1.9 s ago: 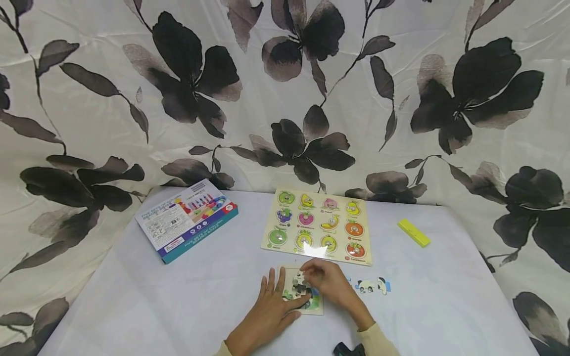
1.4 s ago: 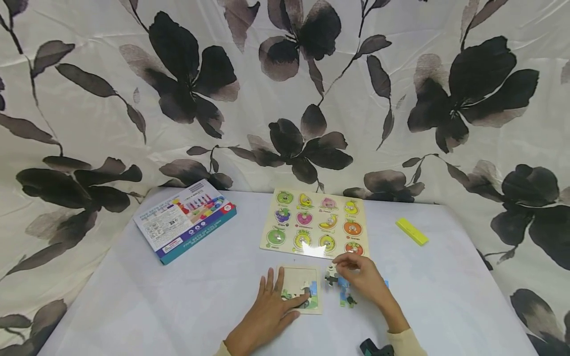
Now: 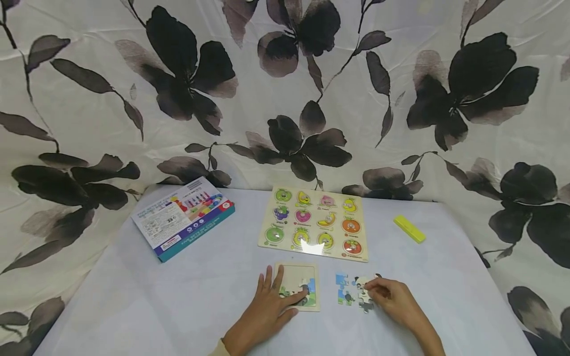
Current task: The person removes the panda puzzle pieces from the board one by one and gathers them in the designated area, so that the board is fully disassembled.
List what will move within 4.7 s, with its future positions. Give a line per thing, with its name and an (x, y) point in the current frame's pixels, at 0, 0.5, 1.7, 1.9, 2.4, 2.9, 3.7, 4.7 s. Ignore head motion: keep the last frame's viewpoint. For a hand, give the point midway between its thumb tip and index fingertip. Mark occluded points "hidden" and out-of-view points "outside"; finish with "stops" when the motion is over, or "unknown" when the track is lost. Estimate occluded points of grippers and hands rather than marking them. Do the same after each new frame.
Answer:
right hand: (357, 289) (356, 289) (299, 278) (297, 277) (298, 278) (298, 275) (299, 278) (298, 280)

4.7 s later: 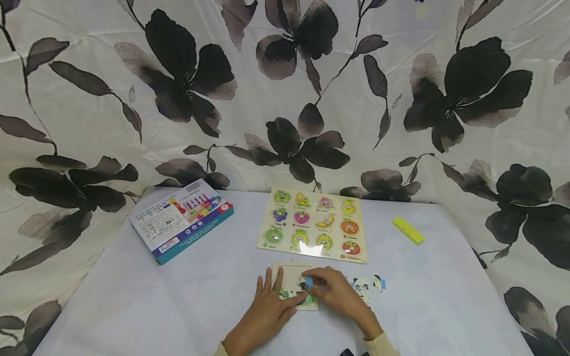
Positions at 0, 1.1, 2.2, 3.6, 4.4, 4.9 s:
blue sky edge puzzle piece: (306, 284) (372, 289) (385, 304) hidden (383, 307) (383, 307)
right hand: (297, 281) (362, 287) (373, 303) (348, 283) (286, 283) (281, 284)

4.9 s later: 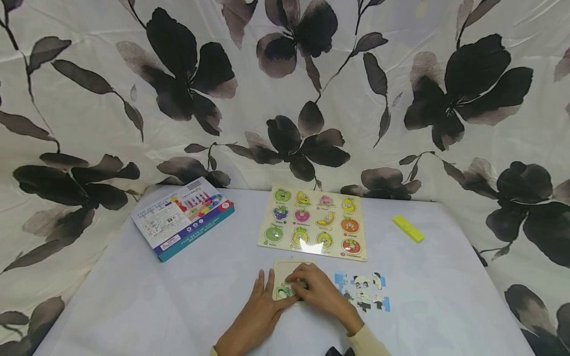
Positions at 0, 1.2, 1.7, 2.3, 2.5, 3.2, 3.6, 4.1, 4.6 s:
light green corner puzzle piece with panda foot: (282, 292) (282, 292) (284, 292) (282, 292) (283, 292) (291, 287) (317, 294) (344, 302) (347, 310)
right hand: (281, 282) (280, 282) (280, 282) (277, 286) (278, 286) (287, 280) (313, 290) (339, 298) (343, 306)

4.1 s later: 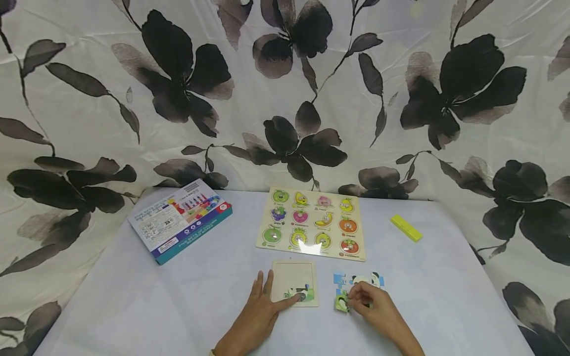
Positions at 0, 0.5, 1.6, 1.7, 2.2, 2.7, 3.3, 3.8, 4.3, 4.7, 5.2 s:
light green corner puzzle piece with panda foot: (342, 303) (346, 311) (345, 320) stops
black and green edge puzzle piece: (293, 293) (293, 293) (293, 293) (293, 293) (293, 293) (293, 293) (292, 294) (292, 296) (293, 296) (310, 287) (345, 292)
left hand: (284, 302) (283, 301) (285, 301) (289, 301) (297, 306) (295, 309) (297, 311) stops
right hand: (338, 298) (341, 306) (335, 304) (328, 297) (289, 288) (284, 289) (285, 287) (284, 290) (284, 288) (304, 276) (336, 282)

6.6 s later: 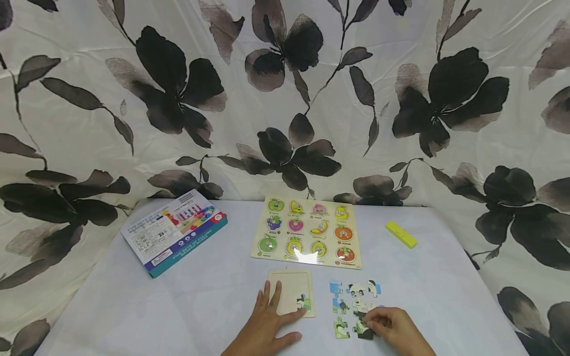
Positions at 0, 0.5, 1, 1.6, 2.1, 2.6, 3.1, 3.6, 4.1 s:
green grass corner puzzle piece: (304, 304) (304, 304) (304, 304) (304, 303) (302, 304) (302, 304) (308, 293) (364, 301) (386, 323)
right hand: (355, 321) (350, 315) (301, 297) (293, 300) (293, 301) (291, 303) (301, 289) (354, 296) (374, 316)

